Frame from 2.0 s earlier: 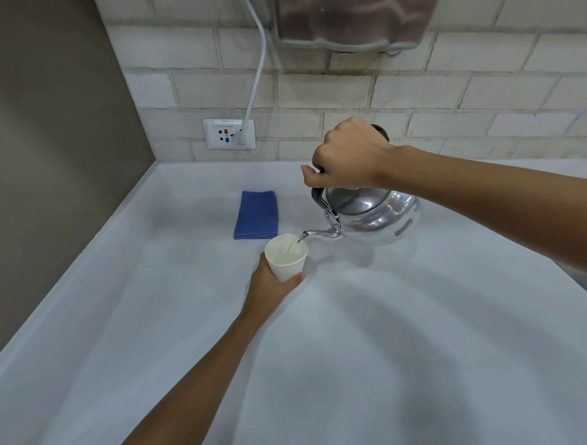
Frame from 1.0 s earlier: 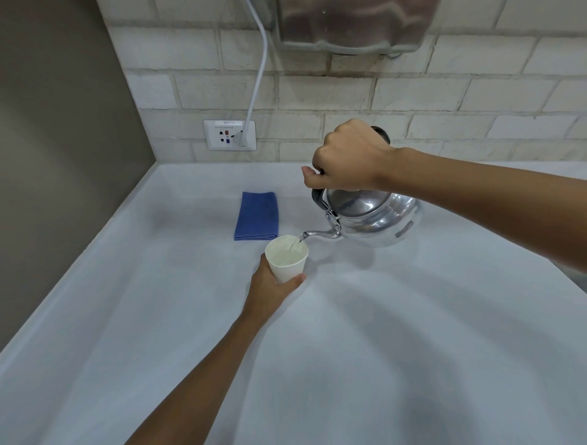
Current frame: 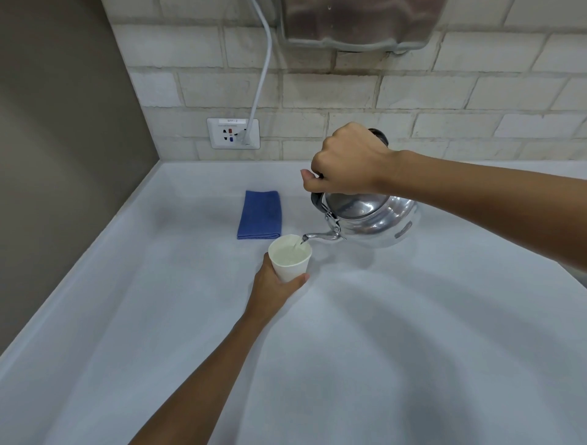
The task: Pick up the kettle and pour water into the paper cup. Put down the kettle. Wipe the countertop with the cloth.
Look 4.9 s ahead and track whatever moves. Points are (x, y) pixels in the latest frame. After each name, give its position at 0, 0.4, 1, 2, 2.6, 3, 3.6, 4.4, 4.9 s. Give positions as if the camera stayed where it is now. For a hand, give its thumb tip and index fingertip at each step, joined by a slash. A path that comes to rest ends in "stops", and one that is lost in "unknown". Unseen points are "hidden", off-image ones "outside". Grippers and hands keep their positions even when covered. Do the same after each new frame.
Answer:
silver kettle with black handle: (372, 207) (369, 213) (361, 224) (347, 213) stops
folded blue cloth: (260, 215) (260, 215) (260, 215) (260, 215) (260, 215) (264, 213) (274, 228) (224, 310) (246, 334)
left hand: (309, 275)/(281, 247) (309, 274)/(282, 247) (310, 274)/(281, 248) (309, 275)/(282, 248) (227, 261)/(225, 238) (267, 211)/(263, 198) (285, 230)/(286, 211) (240, 302)/(236, 275) (266, 328)/(259, 299)
right hand: (306, 164)/(344, 164) (316, 163)/(351, 169) (351, 154)/(371, 170) (337, 145)/(354, 167) (325, 275)/(330, 254) stops

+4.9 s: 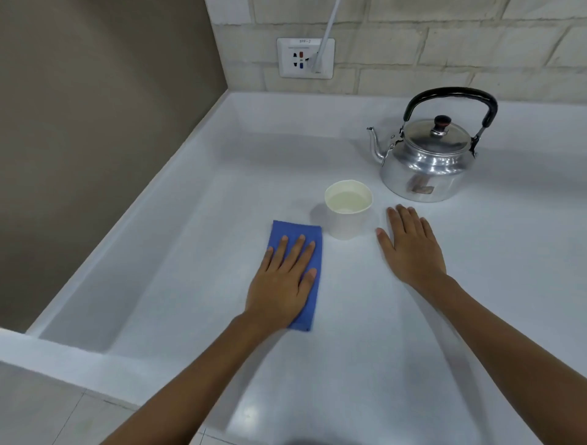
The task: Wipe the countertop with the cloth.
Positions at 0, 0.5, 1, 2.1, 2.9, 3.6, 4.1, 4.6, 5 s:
folded blue cloth: (292, 273) (311, 290) (320, 294) (429, 281) (392, 226) (422, 283) (421, 295) (353, 311) (350, 311)
left hand: (312, 271)/(308, 243) (331, 288)/(323, 263) (341, 296)/(332, 273) (285, 234)/(274, 210) (285, 235)/(274, 210) (285, 234)/(274, 210) (285, 235)/(274, 211) (298, 242)/(302, 230) (376, 309)/(361, 278)
right hand: (381, 231)/(392, 208) (382, 231)/(393, 207) (382, 231)/(393, 207) (401, 263)/(423, 239) (372, 217)/(367, 194) (398, 275)/(407, 244) (394, 286)/(408, 255) (404, 252)/(408, 226) (399, 242)/(409, 218)

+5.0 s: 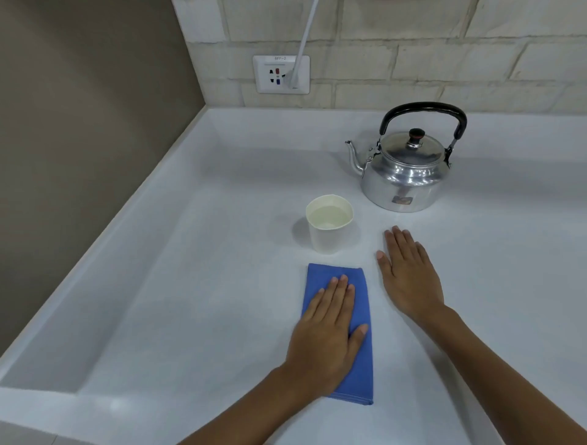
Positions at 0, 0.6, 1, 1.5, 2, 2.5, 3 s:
folded blue cloth: (337, 329) (268, 261) (244, 264) (296, 219) (265, 213) (283, 190) (289, 176)
left hand: (362, 325)/(346, 293) (287, 250)/(275, 223) (264, 257)/(261, 228) (307, 216)/(318, 197) (280, 204)/(279, 185) (297, 184)/(298, 167) (303, 170)/(304, 155)

